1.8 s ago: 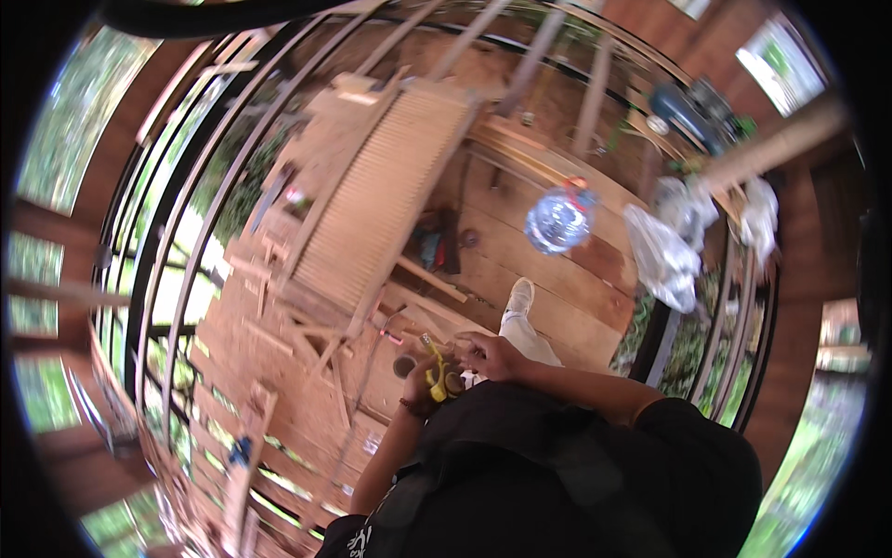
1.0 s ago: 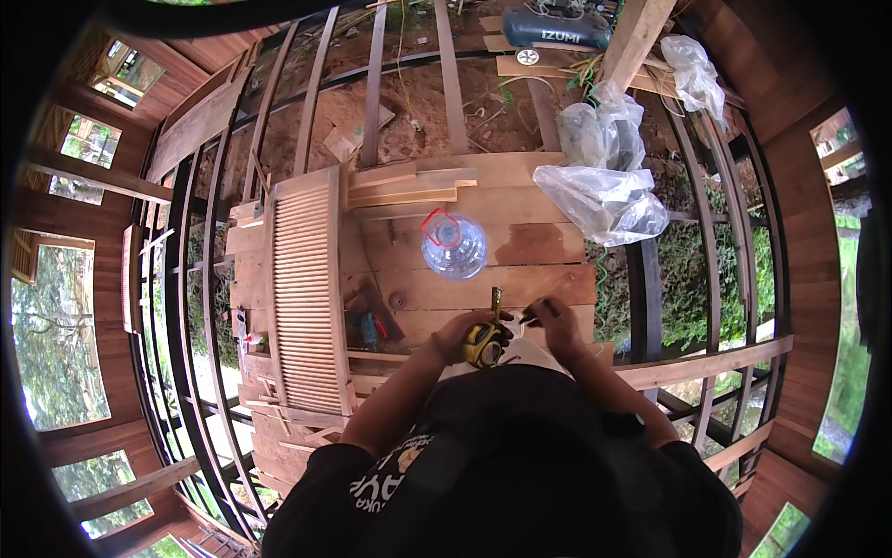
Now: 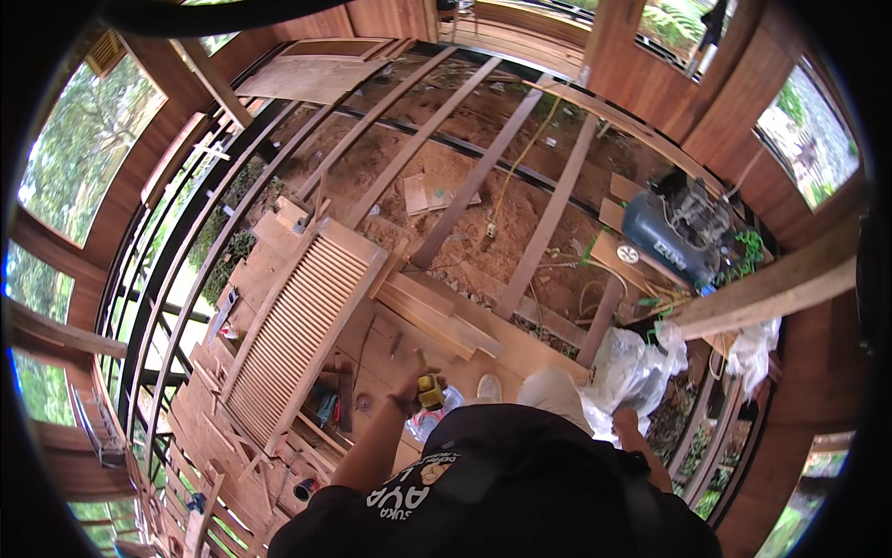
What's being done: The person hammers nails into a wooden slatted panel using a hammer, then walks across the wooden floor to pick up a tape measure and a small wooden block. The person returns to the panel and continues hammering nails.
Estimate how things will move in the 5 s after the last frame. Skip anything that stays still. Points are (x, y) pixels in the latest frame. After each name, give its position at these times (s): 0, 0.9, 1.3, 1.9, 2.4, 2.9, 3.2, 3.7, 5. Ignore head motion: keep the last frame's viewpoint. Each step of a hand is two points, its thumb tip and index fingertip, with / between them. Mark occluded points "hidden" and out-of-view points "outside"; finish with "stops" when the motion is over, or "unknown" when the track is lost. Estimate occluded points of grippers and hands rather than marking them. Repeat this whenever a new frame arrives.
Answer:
yellow tape measure: (431, 392) (452, 210) (418, 149) (361, 105) (340, 85) (299, 79) (310, 97) (414, 85) (325, 124)
left hand: (427, 369)/(437, 370) (448, 188)/(459, 195) (418, 136)/(421, 140) (370, 112)/(374, 116) (342, 79)/(346, 83) (295, 77)/(297, 78) (302, 98)/(306, 102) (407, 90)/(414, 93) (319, 132)/(323, 131)
right hand: (614, 424)/(615, 426) (544, 184)/(547, 191) (435, 130)/(434, 136) (383, 65)/(384, 69) (365, 28)/(368, 29) (354, 64)/(356, 67) (346, 62)/(349, 63) (291, 80)/(294, 79) (234, 156)/(234, 158)

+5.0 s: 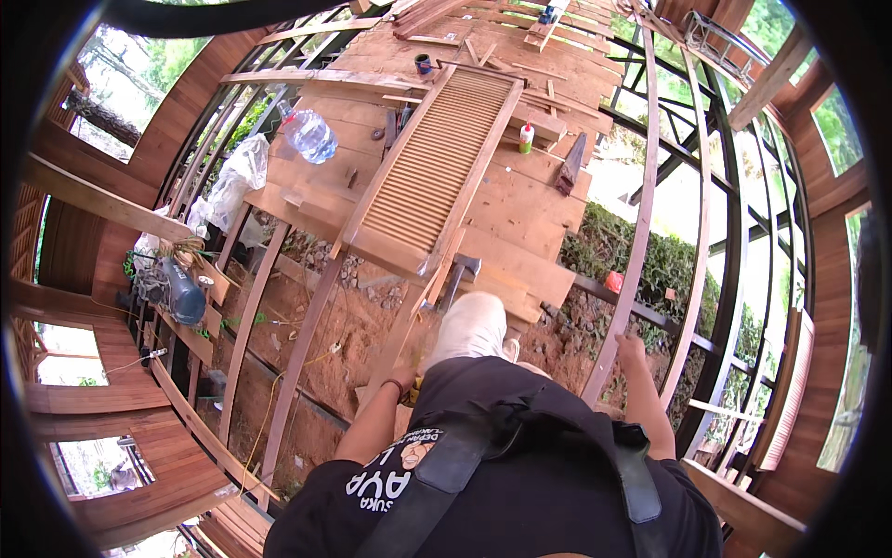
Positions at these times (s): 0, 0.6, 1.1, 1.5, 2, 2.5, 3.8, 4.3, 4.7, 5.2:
yellow tape measure: (414, 391) (434, 290) (452, 191) (463, 193) (438, 185) (433, 181) (507, 188) (519, 193) (531, 175) (575, 238)
dark brown try square: (392, 128) (392, 128) (392, 128) (392, 128) (392, 134) (386, 136) (491, 171) (492, 176) (485, 165) (553, 272)
hand saw with wooden handle: (570, 165) (570, 165) (570, 165) (570, 165) hidden hidden (572, 165) (585, 181) hidden hidden
left hand: (417, 371)/(420, 380) (439, 266)/(436, 266) (441, 176)/(448, 180) (449, 192)/(455, 191) (432, 185)/(435, 186) (428, 180)/(429, 180) (492, 183)/(498, 196) (499, 191)/(509, 201) (507, 174)/(513, 179) (564, 259)/(566, 255)
right hand: (612, 344)/(615, 345) (573, 281)/(573, 281) (561, 140)/(567, 145) (452, 126)/(456, 127) (404, 144)/(403, 143) (398, 149)/(397, 144) (552, 179)/(555, 186) (567, 178)/(577, 184) (574, 128)/(575, 130) (464, 104)/(463, 106)

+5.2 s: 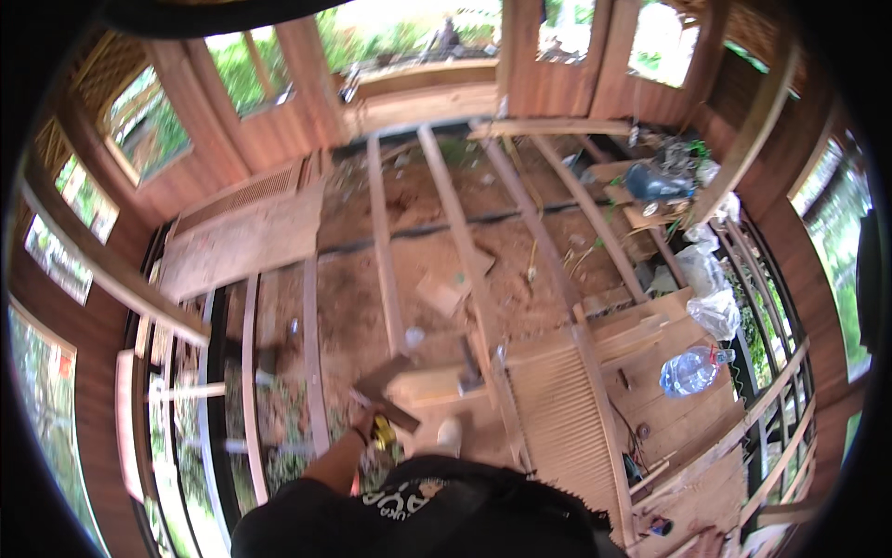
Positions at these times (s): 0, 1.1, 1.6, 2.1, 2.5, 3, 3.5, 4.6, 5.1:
yellow tape measure: (382, 432) (381, 509) (333, 436) (297, 366) (245, 316) (206, 272) hidden (163, 268) (149, 273)
dark brown try square: (382, 385) (337, 475) (331, 427) (260, 324) (223, 276) (198, 236) hidden (161, 253) (147, 258)
hand saw with wooden handle: hidden (495, 344) (432, 279) (382, 228) (340, 205) (303, 186) (278, 174) (211, 196) (189, 201)
left hand: (381, 407)/(382, 413) (365, 492)/(369, 502) (354, 447)/(355, 460) (285, 352)/(286, 365) (260, 324)/(261, 336) (204, 263)/(204, 270) (203, 270)/(201, 281) (165, 262)/(164, 271) (152, 266)/(151, 276)
right hand: (573, 493)/(574, 495) (500, 358)/(503, 356) (456, 327)/(466, 325) (378, 229)/(382, 230) (333, 225)/(336, 226) (319, 219)/(324, 221) (274, 175)/(280, 176) (206, 196)/(210, 195) (186, 201)/(190, 201)

